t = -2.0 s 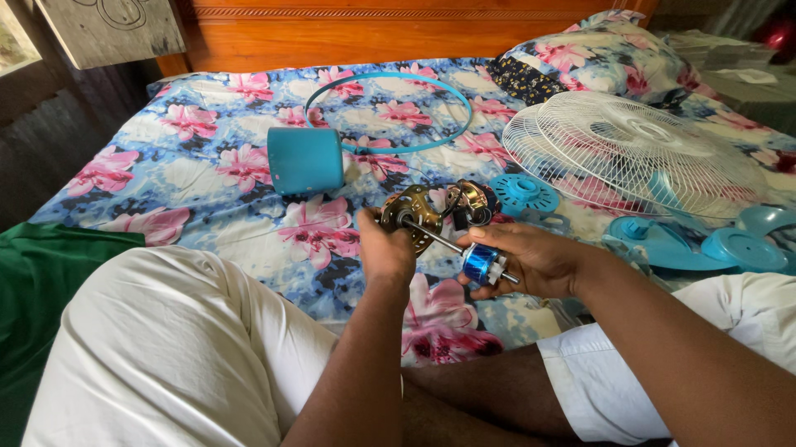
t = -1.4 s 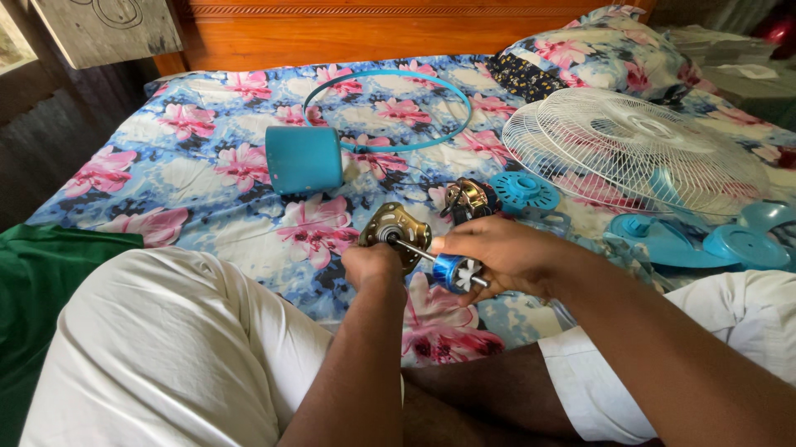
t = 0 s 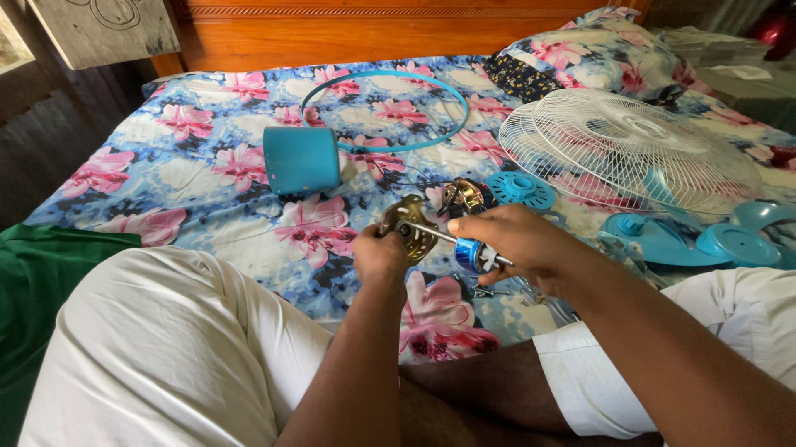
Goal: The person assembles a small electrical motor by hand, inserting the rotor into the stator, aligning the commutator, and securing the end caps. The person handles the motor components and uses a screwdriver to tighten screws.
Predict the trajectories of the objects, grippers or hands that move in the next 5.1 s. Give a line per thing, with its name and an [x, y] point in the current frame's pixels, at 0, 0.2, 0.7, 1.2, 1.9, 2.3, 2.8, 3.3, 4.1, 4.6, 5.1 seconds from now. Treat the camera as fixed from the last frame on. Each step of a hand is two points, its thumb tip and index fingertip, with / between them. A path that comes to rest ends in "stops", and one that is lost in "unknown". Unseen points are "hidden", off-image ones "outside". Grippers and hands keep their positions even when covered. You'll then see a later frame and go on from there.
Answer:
blue rotor with steel shaft: [470, 252] [471, 252] [475, 256] [473, 255] [468, 256] [463, 233] [463, 223] [471, 206] [468, 210] [422, 221] [369, 222]
brass front motor end cap: [408, 228] [410, 225] [420, 226] [421, 220] [437, 232] [445, 241] [443, 228] [449, 208] [444, 207] [405, 212] [357, 216]
left hand: [394, 239]/[385, 229] [402, 231]/[397, 224] [416, 233]/[416, 217] [414, 232]/[414, 207] [443, 244]/[444, 219] [436, 230]/[440, 231] [444, 224]/[445, 211] [450, 220]/[456, 200] [470, 225]/[448, 206] [441, 228]/[395, 211] [386, 230]/[351, 216]
right hand: [454, 226]/[456, 241] [452, 223]/[455, 241] [457, 228]/[456, 243] [458, 228]/[460, 242] [455, 233]/[461, 247] [484, 213]/[477, 227] [460, 244]/[469, 208] [471, 228]/[469, 206] [470, 228]/[469, 215] [462, 237]/[451, 217] [489, 229]/[485, 221]

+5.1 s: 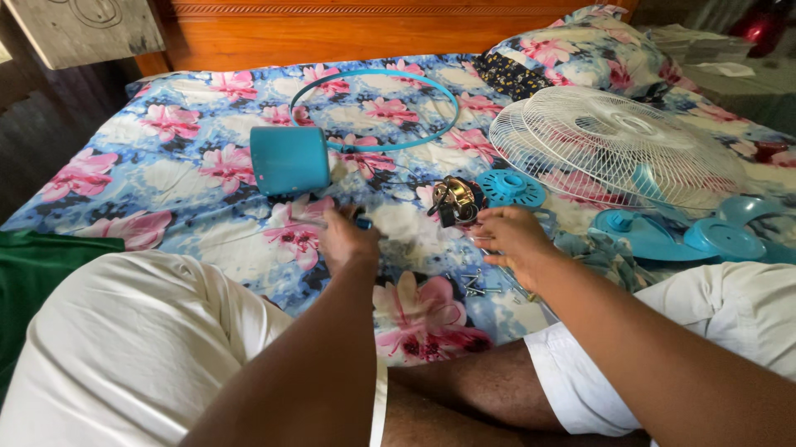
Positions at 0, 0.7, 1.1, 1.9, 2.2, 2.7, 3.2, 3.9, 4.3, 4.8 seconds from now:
blue rotor with steel shaft: [362, 222] [375, 248] stops
brass front motor end cap: [350, 216] [364, 241] stops
brass rear motor end cap: [454, 197] [460, 165] [447, 167] [422, 191] [438, 189] [436, 207] [398, 177] [464, 189] [472, 195] [470, 193]
blue stator with copper windings: [469, 206] [480, 171] [470, 167] [479, 201] [484, 212] [469, 209] [429, 215] [471, 258] [477, 267] [476, 265]
left hand: [380, 229]/[345, 216] [451, 175]/[414, 141] [441, 158]/[440, 174] [426, 188]/[416, 200] [418, 194]/[428, 202] [426, 190]/[441, 211] [362, 182]/[418, 173] [422, 173]/[481, 202] [435, 179]/[489, 211] [431, 180]/[484, 212]
right hand: [484, 227]/[480, 219] [494, 149]/[492, 162] [465, 149]/[472, 156] [496, 189]/[490, 193] [504, 191]/[485, 207] [477, 196]/[482, 191] [418, 237]/[445, 182] [469, 192]/[474, 182] [474, 197]/[471, 189] [473, 197]/[475, 184]

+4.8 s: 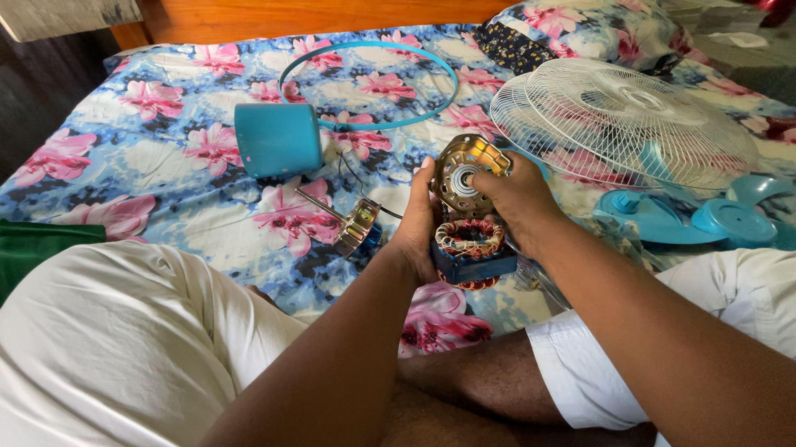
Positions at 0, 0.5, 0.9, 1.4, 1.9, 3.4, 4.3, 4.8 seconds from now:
blue rotor with steel shaft: [368, 237] [368, 237] [368, 237] [368, 237] [368, 237] [352, 202] [442, 209] [469, 213]
brass front motor end cap: [356, 227] [356, 227] [356, 227] [356, 227] [356, 227] [330, 200] [388, 177] [350, 192]
brass rear motor end cap: [470, 175] [475, 176] [472, 180] [465, 188] [435, 196] [434, 230] stops
blue stator with copper windings: [474, 253] [475, 256] [474, 256] [473, 258] [454, 257] [438, 286] stops
left hand: [426, 160]/[483, 196] [434, 157]/[490, 197] [429, 161]/[484, 199] [424, 167]/[484, 203] [405, 180]/[448, 193] [340, 195]/[346, 207] [377, 155]/[384, 160] [328, 162]/[344, 172]
right hand: [471, 179]/[473, 166] [473, 178]/[474, 164] [480, 174]/[476, 172] [481, 175]/[477, 179] [447, 224]/[446, 240] [445, 216]/[456, 205] [436, 194]/[449, 194] [453, 200]/[456, 203]

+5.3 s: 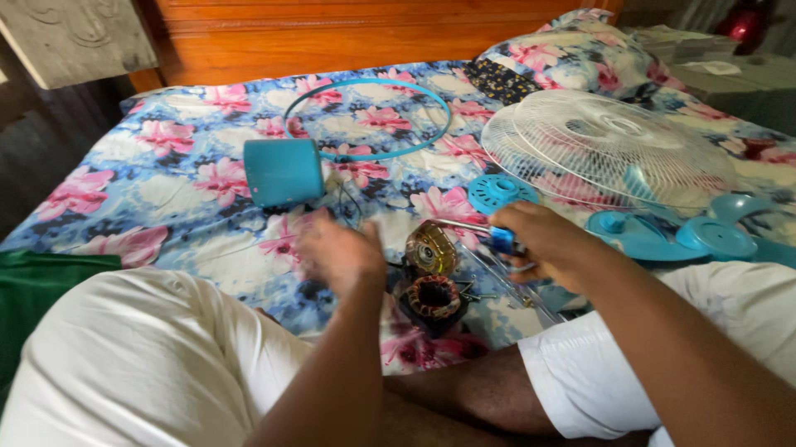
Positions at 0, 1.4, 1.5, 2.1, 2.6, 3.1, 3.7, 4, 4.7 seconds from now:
blue rotor with steel shaft: [500, 237] [485, 253] [485, 250] [482, 244] [482, 240] [480, 240] [441, 255] [460, 241] [456, 245]
brass rear motor end cap: [430, 250] [433, 240] [432, 240] [423, 234] [430, 239] [432, 237] [424, 231] stops
left hand: [372, 223]/[317, 216] [424, 251]/[411, 231] [423, 251]/[409, 230] [415, 245]/[404, 227] [422, 249]/[409, 224] [427, 232]/[411, 226] [408, 227]/[406, 223] [411, 237]/[409, 222] [413, 236]/[401, 222]
right hand: [494, 218]/[497, 229] [475, 242]/[475, 250] [470, 249]/[469, 250] [465, 243]/[465, 245] [466, 252]/[466, 247] [464, 250]/[462, 244] [428, 274]/[437, 249] [445, 259]/[450, 251] [443, 259]/[447, 244]

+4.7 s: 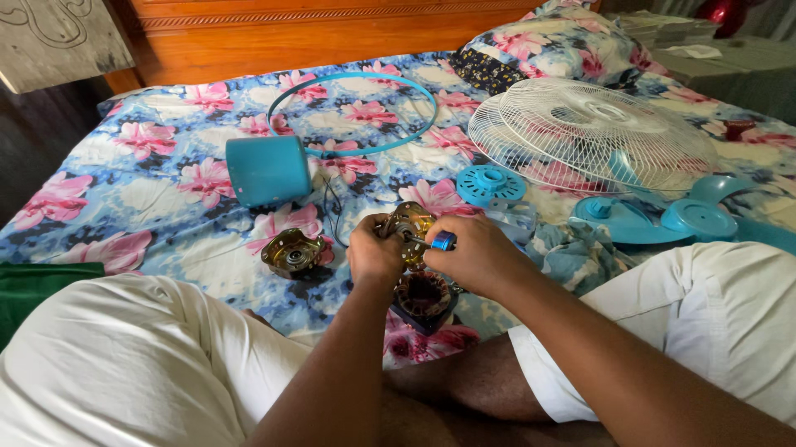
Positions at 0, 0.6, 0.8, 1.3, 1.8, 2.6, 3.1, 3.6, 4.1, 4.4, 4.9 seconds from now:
blue rotor with steel shaft: [442, 242] [449, 237] [450, 239] [452, 241] [472, 226] [457, 241] [445, 246] [441, 247] [438, 247] [440, 230] [434, 228]
brass front motor end cap: [292, 253] [292, 253] [292, 253] [292, 253] [292, 253] [348, 267] [365, 266] [335, 242] [364, 223] [368, 220] [377, 219]
brass rear motor end cap: [410, 231] [405, 234] [405, 234] [402, 237] [406, 245] [395, 252] stops
left hand: [399, 235]/[387, 221] [396, 237]/[388, 221] [395, 237]/[386, 222] [394, 238]/[383, 221] [412, 240]/[378, 222] [327, 249]/[309, 258] [348, 239]/[327, 252] [315, 231]/[310, 236] [352, 223]/[356, 216] [358, 223]/[362, 214] [373, 230]/[366, 205]
right hand: [429, 257]/[432, 242] [435, 252]/[433, 241] [435, 253]/[433, 243] [437, 248]/[435, 243] [461, 212]/[456, 219] [444, 221]/[448, 233] [433, 227]/[434, 239] [430, 227]/[424, 238] [425, 227]/[425, 240] [425, 240]/[422, 229] [415, 242]/[418, 228]

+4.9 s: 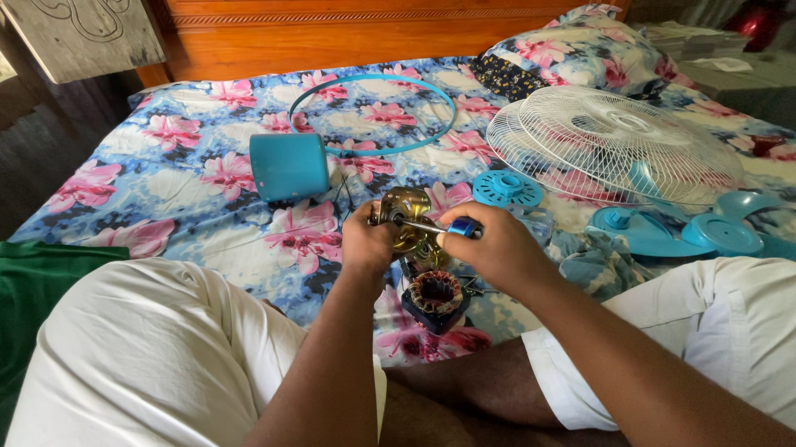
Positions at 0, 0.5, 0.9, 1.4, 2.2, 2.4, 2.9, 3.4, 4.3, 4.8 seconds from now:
blue rotor with steel shaft: [461, 228] [465, 225] [464, 221] [455, 218] [402, 188] [367, 188] [368, 224] [348, 248] [375, 266] [375, 266]
brass front motor end cap: [403, 217] [408, 212] [420, 208] [437, 209] [392, 194] [360, 199] [345, 225] [340, 239] [359, 254] [359, 254]
brass rear motor end cap: [425, 255] [425, 255] [425, 255] [425, 255] [425, 255] [425, 255] [425, 255] [429, 242] [433, 230] [433, 220]
blue stator with copper windings: [435, 299] [435, 299] [435, 299] [435, 299] [435, 299] [435, 299] [438, 297] [436, 286] [466, 247] [472, 231]
left hand: [398, 228]/[392, 203] [404, 226]/[403, 199] [422, 221]/[421, 196] [436, 211]/[440, 205] [385, 184]/[388, 182] [349, 189]/[350, 190] [362, 208]/[337, 228] [366, 249]/[335, 243] [456, 271]/[412, 255] [460, 246]/[436, 218]
right hand: [442, 241]/[445, 227] [442, 231]/[444, 223] [442, 231]/[452, 211] [480, 202]/[467, 209] [485, 207]/[469, 195] [479, 242]/[475, 242] [438, 297]/[444, 272] [437, 311]/[446, 265] [479, 225]/[473, 241] [489, 210]/[480, 211]

